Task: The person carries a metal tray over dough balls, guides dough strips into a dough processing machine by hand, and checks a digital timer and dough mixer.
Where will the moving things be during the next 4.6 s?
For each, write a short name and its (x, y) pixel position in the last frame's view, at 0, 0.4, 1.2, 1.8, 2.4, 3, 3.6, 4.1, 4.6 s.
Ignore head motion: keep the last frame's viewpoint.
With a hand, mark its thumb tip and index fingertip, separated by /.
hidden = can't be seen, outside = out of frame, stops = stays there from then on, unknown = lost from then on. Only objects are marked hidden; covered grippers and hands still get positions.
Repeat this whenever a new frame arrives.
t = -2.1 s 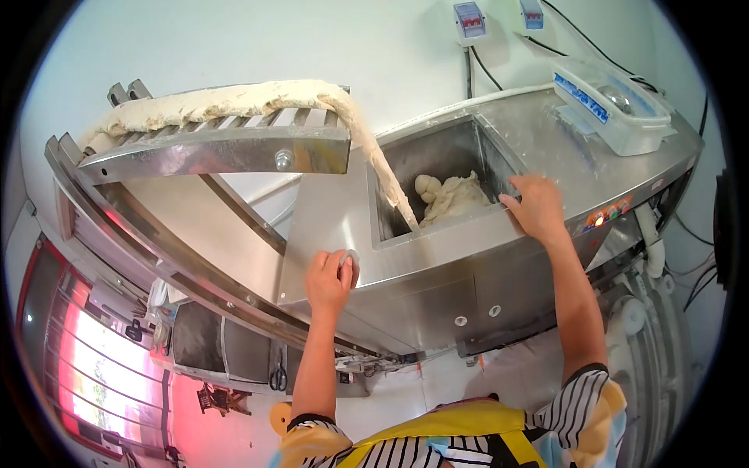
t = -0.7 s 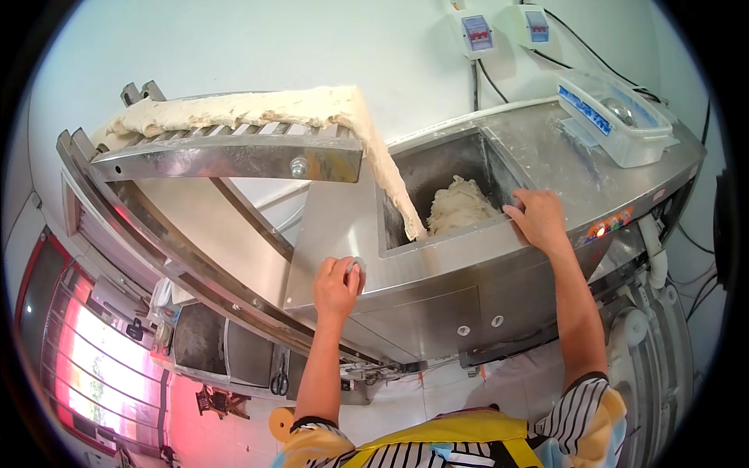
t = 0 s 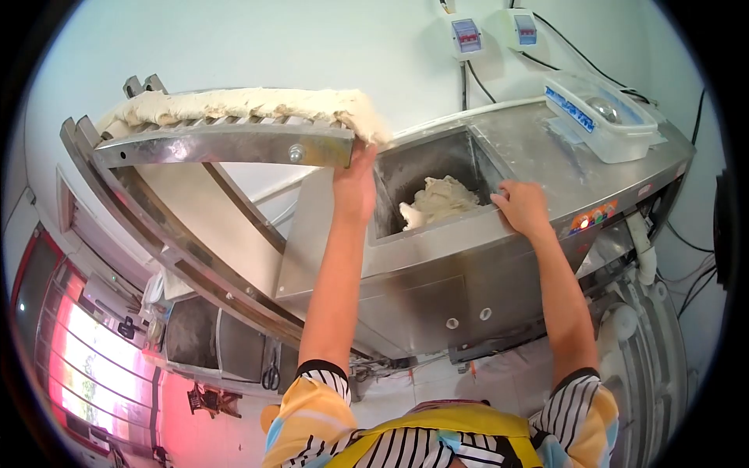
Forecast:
long dough strip: (281, 104) (274, 104) (278, 102) (278, 102) (278, 102) (259, 102) (252, 102) (285, 100) (289, 101)
left hand: (372, 147)/(354, 120) (373, 134)/(358, 122) (374, 235)/(341, 207) (343, 253)/(335, 243) (345, 253)/(336, 241) (396, 122)/(384, 120) (389, 146)/(362, 131) (402, 140)/(384, 129) (373, 124)/(358, 120)

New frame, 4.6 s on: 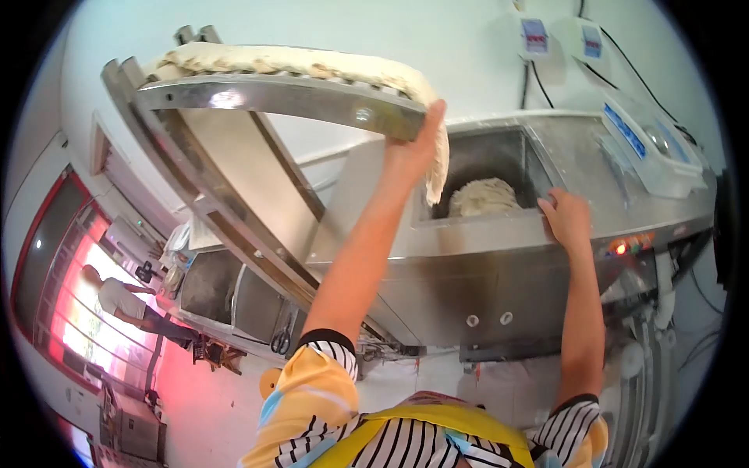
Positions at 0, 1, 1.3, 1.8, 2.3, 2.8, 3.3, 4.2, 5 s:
long dough strip: (351, 68) (364, 69) (377, 71) (369, 68) (372, 72) (423, 158) stops
left hand: (442, 104)/(424, 97) (447, 114)/(426, 104) (468, 112)/(453, 114) (450, 99)/(432, 102) (456, 150)/(438, 134) (393, 224)/(386, 211) (394, 223)/(386, 212) (155, 380)/(125, 375) (189, 377)/(171, 368)

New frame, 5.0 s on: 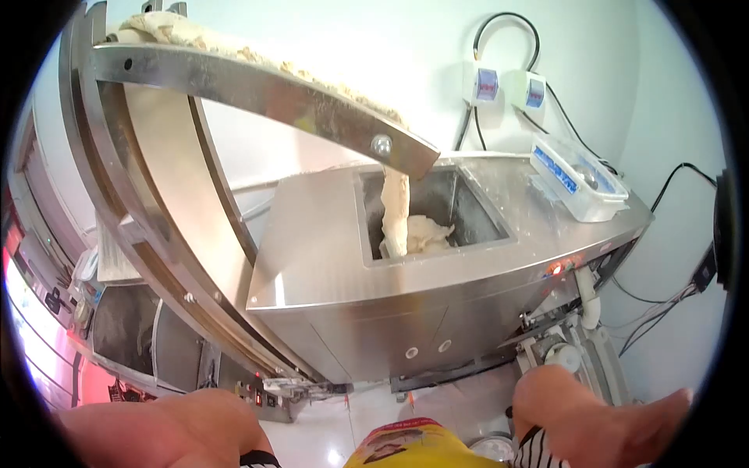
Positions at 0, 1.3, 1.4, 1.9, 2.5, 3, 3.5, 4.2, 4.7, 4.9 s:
long dough strip: (334, 94) (334, 94) (334, 94) (334, 94) (385, 89) (348, 89) (393, 195) stops

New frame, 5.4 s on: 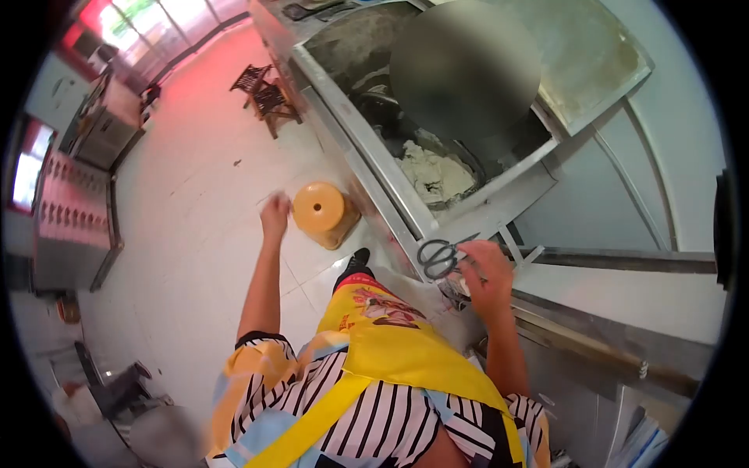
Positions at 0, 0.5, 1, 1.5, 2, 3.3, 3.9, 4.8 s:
left hand: (283, 198)/(285, 197) (329, 44)/(329, 41) (331, 49)/(324, 54) (261, 64)/(267, 45) (262, 0)/outside (270, 1)/outside (258, 4)/outside (255, 76)/(269, 68)
right hand: (463, 263)/(467, 247) (384, 189)/(410, 162) (395, 177)/(413, 162) (325, 66)/(338, 62) (343, 61)/(353, 69) (351, 70)/(360, 80) (351, 70)/(360, 80) (340, 58)/(347, 72)

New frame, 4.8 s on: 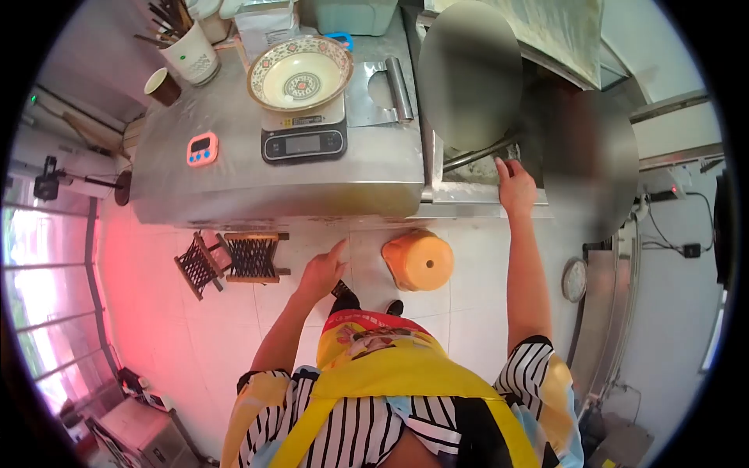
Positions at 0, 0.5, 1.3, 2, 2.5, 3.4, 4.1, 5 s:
left hand: (344, 270)/(342, 243) (322, 347)/(309, 336) (485, 279)/(499, 254) (566, 192)/(561, 174) (599, 190)/(599, 174) (589, 176)/(584, 165) (593, 174)/(585, 168) (553, 169)/(545, 162)
right hand: (498, 161)/(505, 166) (499, 164)/(504, 167) (550, 218)/(553, 206) (592, 320)/(592, 318) (647, 244)/(650, 240) (684, 163)/(688, 157) (689, 146)/(690, 138) (604, 225)/(601, 227)

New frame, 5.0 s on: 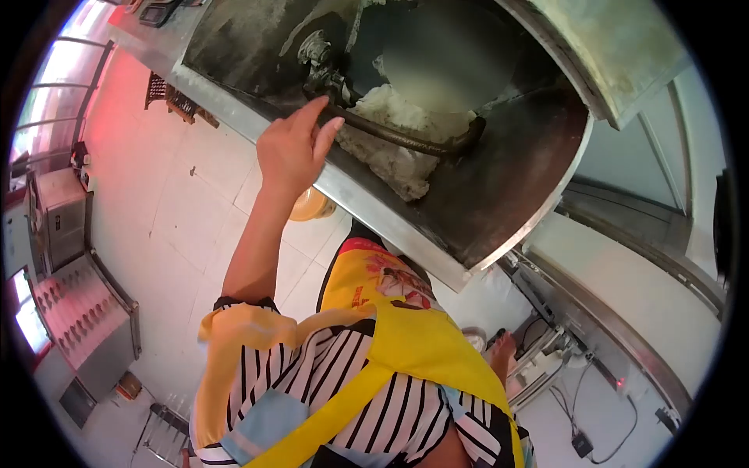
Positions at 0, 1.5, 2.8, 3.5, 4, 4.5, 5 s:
left hand: (339, 122)/(325, 102) (332, 122)/(325, 102) (443, 240)/(454, 203) (478, 257)/(481, 234) (484, 259)/(474, 231) (488, 315)/(505, 302) (477, 251)/(486, 232)
right hand: (507, 329)/(504, 328) (488, 312)/(493, 310) (480, 322)/(485, 322) (473, 345)/(477, 343) (471, 362)/(472, 361) (473, 363)/(473, 363) (481, 364)/(482, 362)

